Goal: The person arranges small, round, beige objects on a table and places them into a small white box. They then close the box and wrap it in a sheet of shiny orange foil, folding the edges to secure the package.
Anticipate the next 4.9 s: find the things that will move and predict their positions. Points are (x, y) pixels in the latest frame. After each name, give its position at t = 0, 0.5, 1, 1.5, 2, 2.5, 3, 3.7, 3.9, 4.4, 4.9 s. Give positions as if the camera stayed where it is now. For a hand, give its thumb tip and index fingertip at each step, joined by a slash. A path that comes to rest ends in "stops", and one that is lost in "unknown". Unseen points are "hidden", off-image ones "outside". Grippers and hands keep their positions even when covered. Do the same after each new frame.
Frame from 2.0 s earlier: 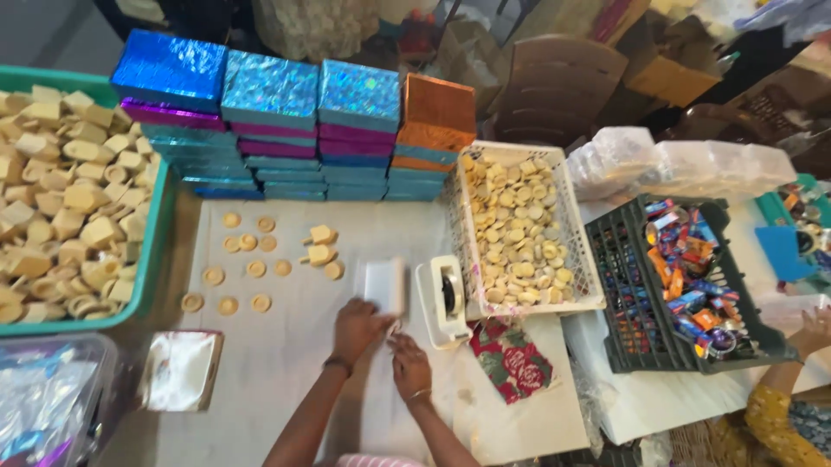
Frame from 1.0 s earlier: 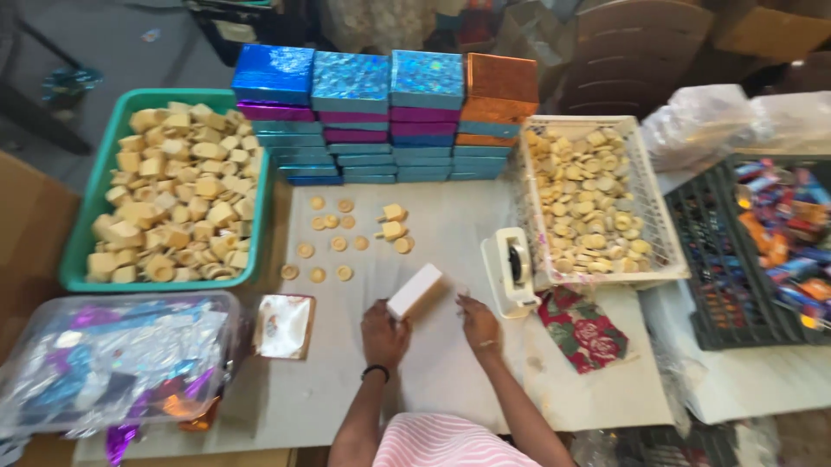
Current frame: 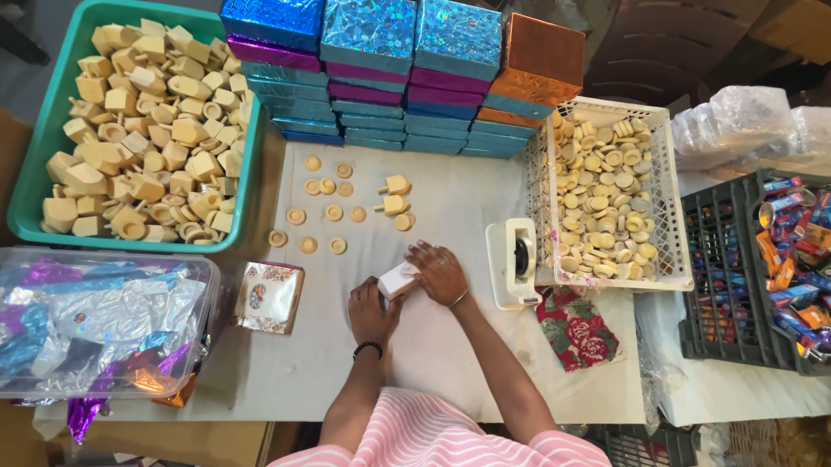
small white box: (400, 279) (402, 273) (406, 270) (384, 257) (371, 248) (396, 238) (420, 262) (420, 257) (414, 256) (414, 258) (422, 273)
pale pink wiping cloth: (414, 263) (417, 243) (438, 251) (419, 249) (393, 259) (407, 284) (403, 284) (410, 273) (412, 258) (410, 235) (481, 257)
left hand: (400, 298)/(378, 282) (399, 294)/(377, 280) (401, 294)/(381, 280) (383, 285)/(363, 279) (371, 260)/(383, 262) (406, 248)/(386, 241) (418, 275)/(417, 269) (416, 280)/(412, 268) (419, 281)/(417, 261) (418, 283)/(409, 264) (389, 298)/(394, 259)
right hand: (415, 274)/(406, 254) (428, 249)/(423, 231) (442, 258)/(433, 251) (416, 257)/(423, 248) (389, 273)/(392, 257) (415, 277)/(407, 272) (410, 278)/(404, 267) (409, 259)/(404, 250) (424, 242)/(419, 236) (436, 227)/(425, 225) (504, 252)/(500, 243)

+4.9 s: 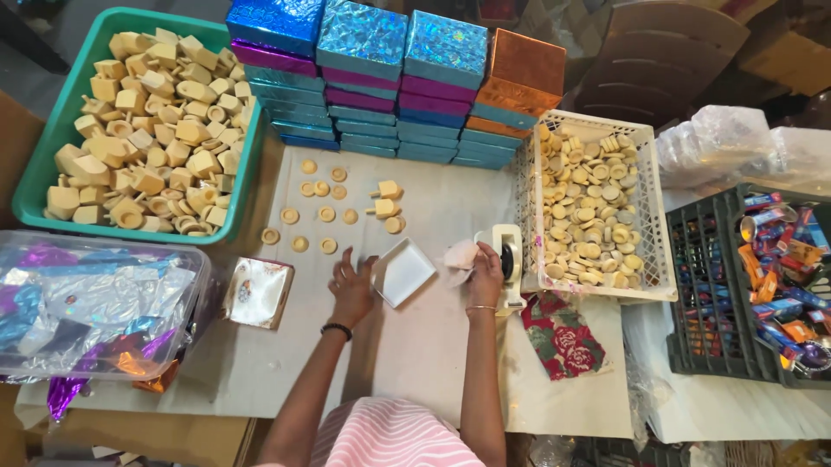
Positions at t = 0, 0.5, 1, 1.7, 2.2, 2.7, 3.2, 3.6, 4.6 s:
pale pink wiping cloth: (461, 257) (401, 259) (388, 264) (383, 268) (401, 251) (409, 248) (413, 252) (421, 263) (405, 287)
left hand: (370, 296)/(376, 258) (405, 298)/(369, 257) (400, 307)/(365, 261) (398, 306)/(365, 262) (399, 304)/(364, 261) (397, 306)/(363, 262) (400, 304)/(364, 262) (400, 302)/(364, 262) (393, 296)/(365, 264)
right hand: (483, 252)/(480, 244) (391, 278)/(395, 258) (379, 280)/(377, 278) (379, 278)/(374, 273) (397, 264)/(392, 254) (405, 263)/(407, 240) (401, 265)/(411, 246) (410, 281)/(413, 280) (393, 298)/(398, 293)

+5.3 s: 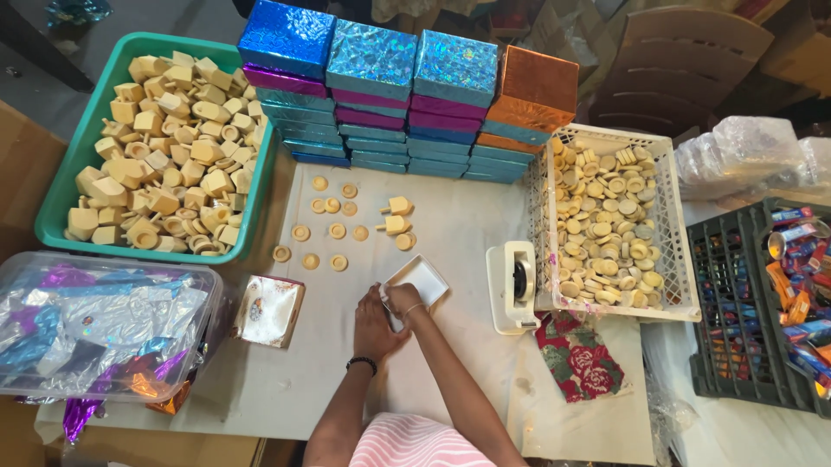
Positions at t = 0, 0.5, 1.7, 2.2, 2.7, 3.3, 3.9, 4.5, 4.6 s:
small white box: (415, 288) (415, 289) (458, 264) stops
pale pink wiping cloth: (387, 300) (388, 306) (396, 311) (406, 319) (421, 297) (390, 304) (380, 304) stops
wooden dreidel: (395, 224) (395, 224) (391, 221) (401, 306) (397, 305) hidden hidden hidden hidden
left hand: (408, 328)/(375, 284) (402, 322)/(377, 287) (374, 236)/(375, 216) (392, 323)/(390, 305) (396, 317)/(391, 298) (383, 328)/(379, 309) stops
right hand: (385, 284)/(385, 294) (383, 313)/(387, 307) (407, 319)/(402, 309) (416, 317)/(413, 307) (429, 319)/(429, 284) (417, 316)/(421, 297) (389, 308)/(392, 303) stops

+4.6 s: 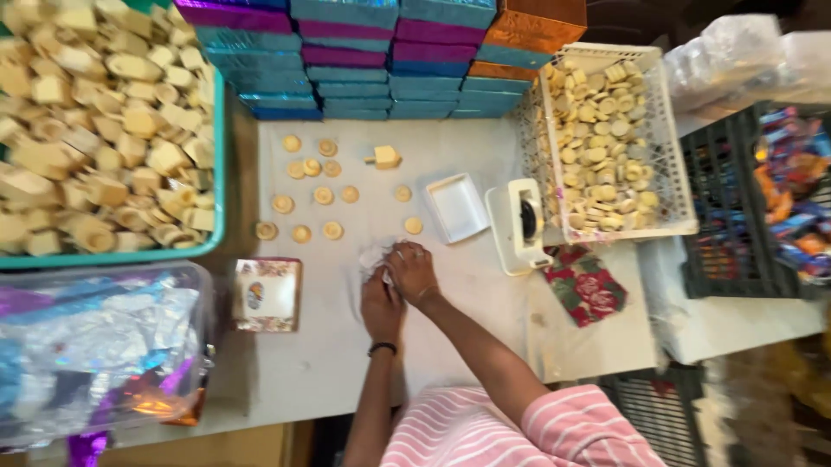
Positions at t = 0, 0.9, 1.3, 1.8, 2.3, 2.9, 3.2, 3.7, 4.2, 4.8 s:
pale pink wiping cloth: (378, 257) (390, 260) (387, 261) (399, 266) (437, 268) (414, 285) (410, 284) (414, 291) (429, 263) (420, 263)
wooden dreidel: hidden hidden hidden hidden (394, 262) (456, 190) (450, 187) stops
wooden dreidel: (386, 157) (386, 157) (386, 157) (386, 157) (386, 157) (386, 157) (386, 157) (387, 174) (421, 193) (474, 223)
left hand: (393, 288)/(385, 265) (392, 280)/(382, 267) (391, 280)/(372, 258) (409, 293)/(391, 271) (390, 272)/(380, 259) (434, 201)/(440, 194) (431, 183)/(425, 172) (376, 189)/(372, 171) (424, 269)/(424, 271) (457, 237)/(463, 230)
right hand: (388, 266)/(390, 257) (398, 249)/(395, 246) (403, 254)/(397, 254) (402, 251)/(408, 264) (446, 252)/(442, 251) (408, 284)/(414, 288) (407, 284)/(415, 289) (411, 277)/(420, 285) (430, 253)/(422, 254) (441, 253)/(430, 262)

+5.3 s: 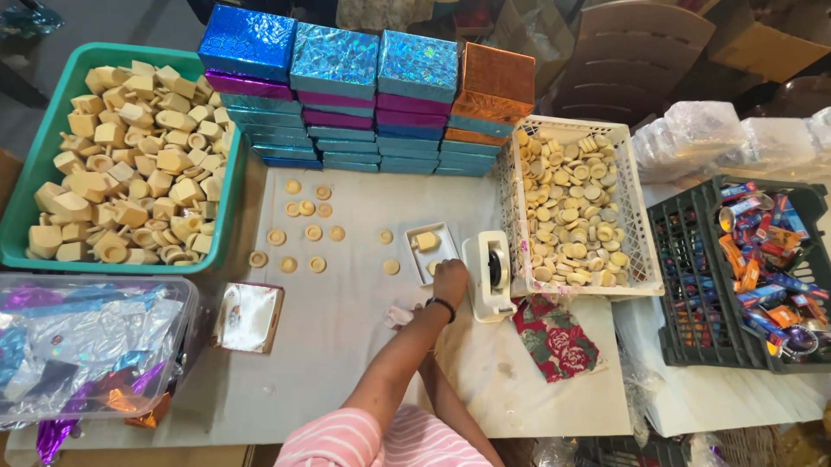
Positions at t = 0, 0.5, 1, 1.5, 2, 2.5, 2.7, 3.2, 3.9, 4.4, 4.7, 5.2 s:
pale pink wiping cloth: (400, 315) (400, 322) (399, 330) (402, 317) (399, 309) (390, 323) (390, 332) (387, 324) (390, 321) (392, 318) (397, 314) (383, 303)
wooden dreidel: (435, 269) (448, 265) stops
left hand: (456, 276)/(457, 272) (450, 280)/(449, 256) (319, 361)/(302, 342) (277, 380)/(253, 380) (273, 377)/(250, 374) (268, 391)/(246, 386) (265, 398)/(241, 389) (262, 394)/(238, 382) (268, 384)/(250, 384) (262, 379)/(243, 380) (261, 377)/(244, 374) (246, 394)/(257, 387)
right hand: (416, 313)/(426, 307) (418, 313)/(419, 312) (414, 313)/(412, 319) (414, 308)/(414, 310) (406, 303)/(410, 303) (401, 318)/(403, 318) (399, 325)/(402, 326) (397, 320)/(399, 320) unknown

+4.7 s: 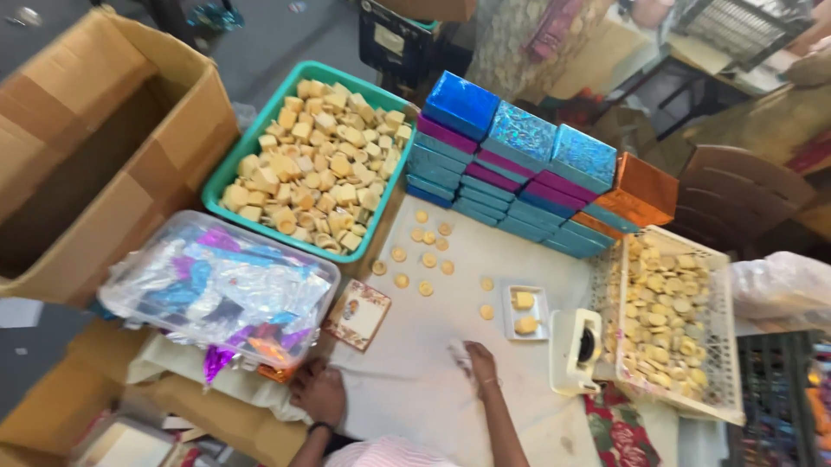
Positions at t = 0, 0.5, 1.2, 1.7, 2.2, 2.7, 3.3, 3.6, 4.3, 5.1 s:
pale pink wiping cloth: (462, 359) (465, 344) (474, 398) (478, 366) (495, 365) hidden hidden hidden (528, 363) (533, 355)
round wooden disc: (425, 288) (425, 288) (430, 288) (482, 348) (505, 372) (556, 327) hidden hidden (544, 331) (544, 331)
round wooden disc: (428, 259) (428, 259) (428, 259) (428, 259) (428, 259) (428, 259) (428, 259) (428, 259) (427, 271) (524, 347)
left hand: (332, 373)/(318, 364) (316, 384)/(325, 381) (436, 297)/(435, 285) (478, 346)/(473, 339) (503, 369)/(503, 364) (548, 320)/(548, 318) (534, 325)/(533, 326) (536, 328)/(536, 329) (427, 277)/(422, 262) (522, 349)/(521, 338)
right hand: (469, 345)/(462, 344) (474, 329)/(473, 323) (486, 404)/(487, 394) (488, 357)/(485, 345) (496, 369)/(499, 358) (490, 373)/(484, 363) (513, 371)/(518, 362) (509, 368)/(516, 363) (542, 356)/(539, 350) (530, 353)/(536, 343)

